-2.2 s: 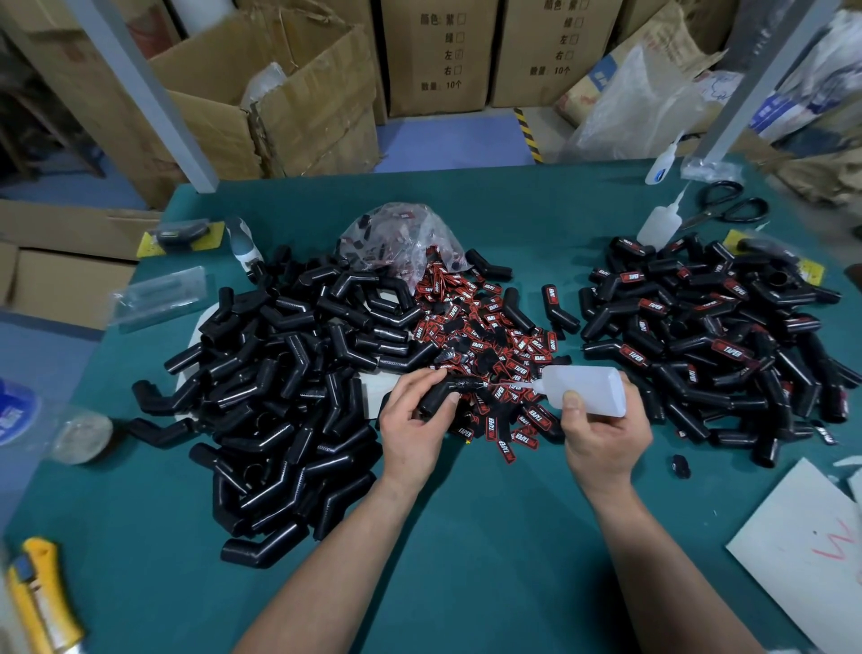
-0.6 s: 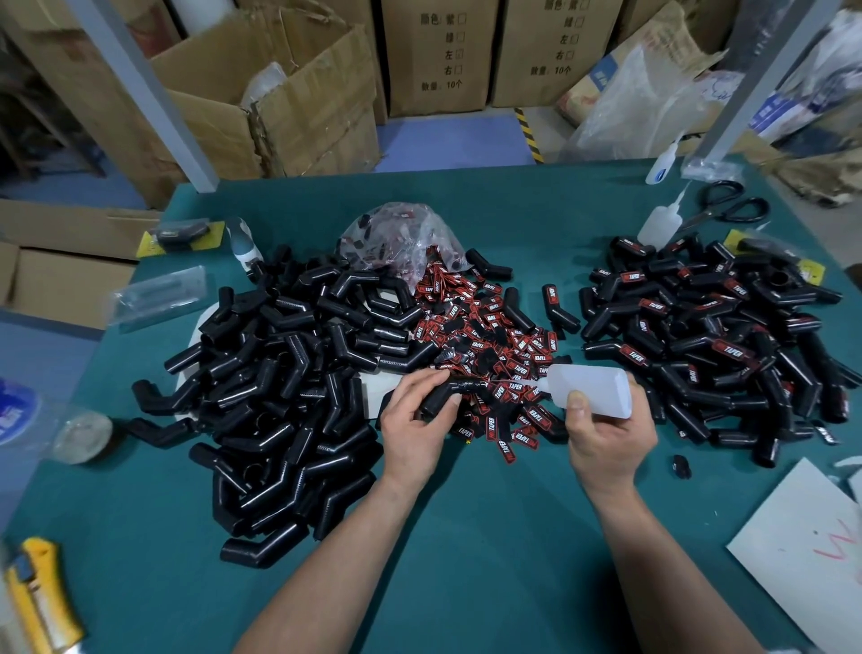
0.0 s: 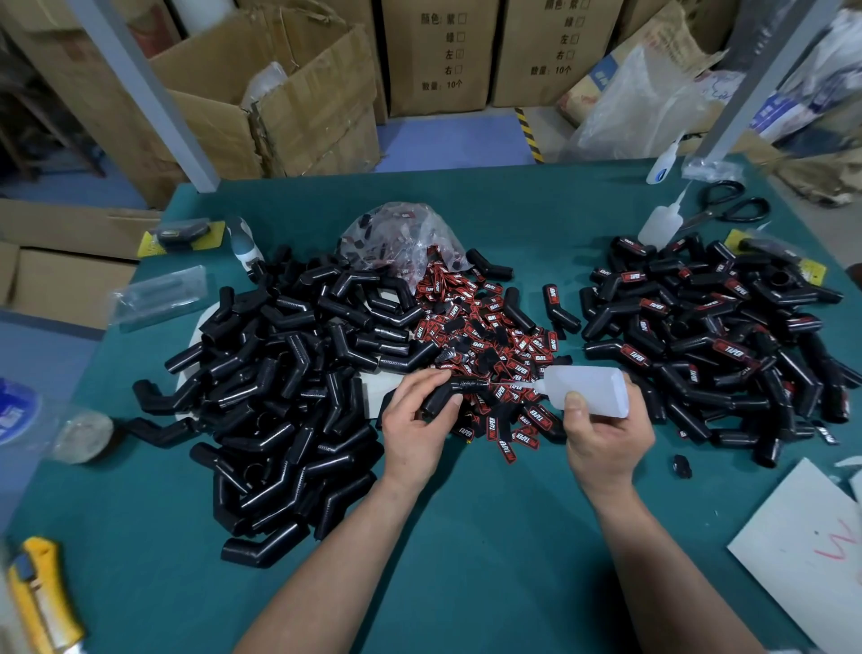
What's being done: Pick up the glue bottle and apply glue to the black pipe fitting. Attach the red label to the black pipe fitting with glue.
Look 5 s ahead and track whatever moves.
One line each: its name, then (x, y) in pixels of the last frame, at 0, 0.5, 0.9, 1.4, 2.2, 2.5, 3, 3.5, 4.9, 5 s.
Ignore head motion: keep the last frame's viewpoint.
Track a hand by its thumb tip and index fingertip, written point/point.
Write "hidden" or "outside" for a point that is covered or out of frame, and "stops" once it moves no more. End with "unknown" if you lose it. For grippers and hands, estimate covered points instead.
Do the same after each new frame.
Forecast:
white plastic glue bottle: (582, 390) (581, 390) (585, 377) (595, 367) (588, 370) stops
black angled pipe fitting: (450, 387) (449, 386) (445, 382) (442, 382) (443, 379) (432, 374) (419, 372) (439, 371) (425, 375) (424, 377)
left hand: (458, 393)/(450, 366) (457, 393)/(448, 366) (451, 389)/(441, 364) (452, 389)/(440, 366) (451, 388)/(444, 364) (442, 381)/(430, 362) (427, 374)/(416, 359) (440, 380)/(432, 365) (440, 388)/(419, 369) (441, 387)/(420, 369)
right hand: (578, 386)/(588, 382) (580, 387)/(582, 379) (575, 381)/(599, 367) (585, 374)/(597, 358) (512, 380)/(514, 368) (474, 389)/(483, 382) (459, 395)/(463, 383) (462, 397)/(461, 390) (461, 405)/(448, 380) (462, 402)/(451, 380)

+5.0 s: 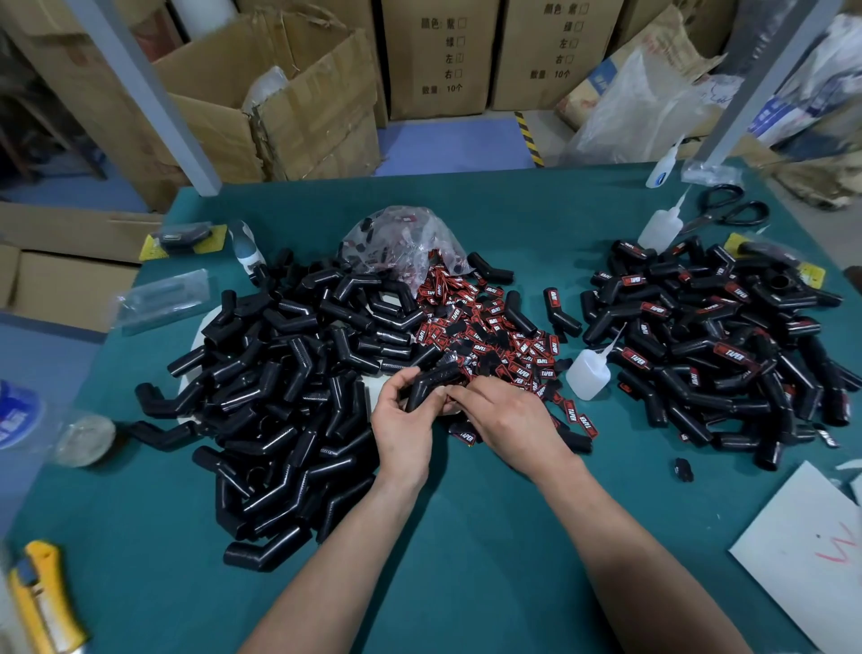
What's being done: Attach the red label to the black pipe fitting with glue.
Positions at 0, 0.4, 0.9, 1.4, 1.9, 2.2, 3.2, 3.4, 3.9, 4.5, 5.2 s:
black angled pipe fitting: (426, 380) (421, 376) (446, 388) stops
left hand: (442, 390)/(422, 372) (435, 386)/(417, 370) (460, 392)/(448, 366) (463, 396)/(449, 369) (462, 396)/(448, 370) (461, 394)/(449, 369) (454, 387)/(444, 369) (454, 389)/(443, 370) (458, 390)/(446, 373) (458, 386)/(442, 363) (463, 384)/(448, 362)
right hand: (464, 405)/(453, 383) (467, 401)/(467, 392) (485, 376)/(484, 369) (474, 382)/(469, 380) (472, 385)/(469, 383) (474, 386)/(469, 383) (471, 381)/(468, 363) (466, 388)/(463, 370) (467, 389)/(466, 369) stops

